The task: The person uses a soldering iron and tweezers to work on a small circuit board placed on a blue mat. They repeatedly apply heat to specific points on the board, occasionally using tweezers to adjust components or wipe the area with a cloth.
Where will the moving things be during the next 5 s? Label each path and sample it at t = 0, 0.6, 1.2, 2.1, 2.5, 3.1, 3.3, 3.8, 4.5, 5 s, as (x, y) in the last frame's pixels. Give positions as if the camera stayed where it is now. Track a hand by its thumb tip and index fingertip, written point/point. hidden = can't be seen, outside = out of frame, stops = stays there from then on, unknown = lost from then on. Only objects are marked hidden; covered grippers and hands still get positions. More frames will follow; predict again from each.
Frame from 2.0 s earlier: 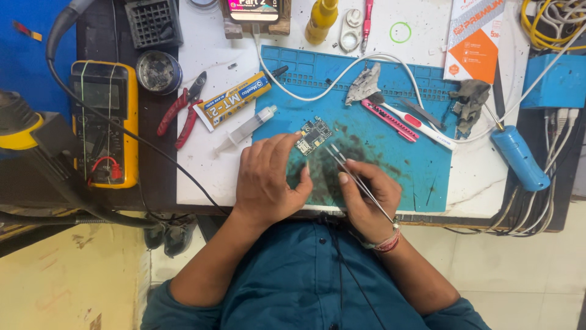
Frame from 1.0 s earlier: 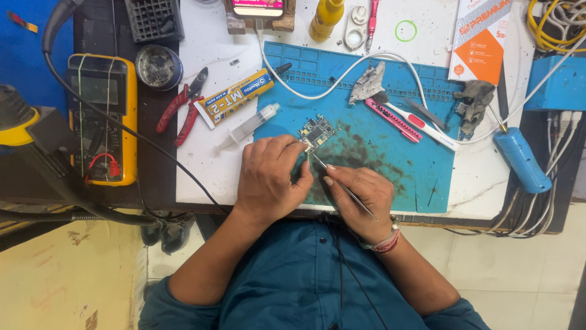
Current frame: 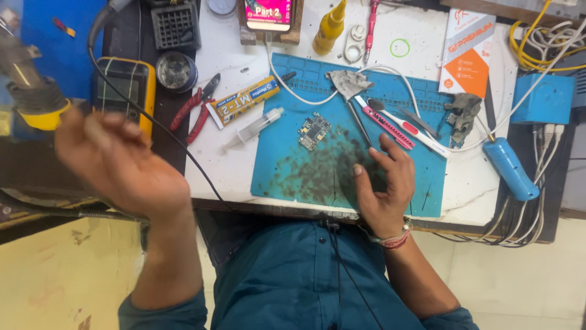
gray soldering iron: (105, 14) outside (350, 179) (364, 194) stops
left hand: (120, 142)/(89, 114) (122, 3)/outside (346, 211)/(360, 202) (308, 176)/(306, 151) stops
right hand: (358, 167)/(371, 150) (358, 168)/(369, 155) (337, 177)/(367, 155) (339, 175)/(344, 170) stops

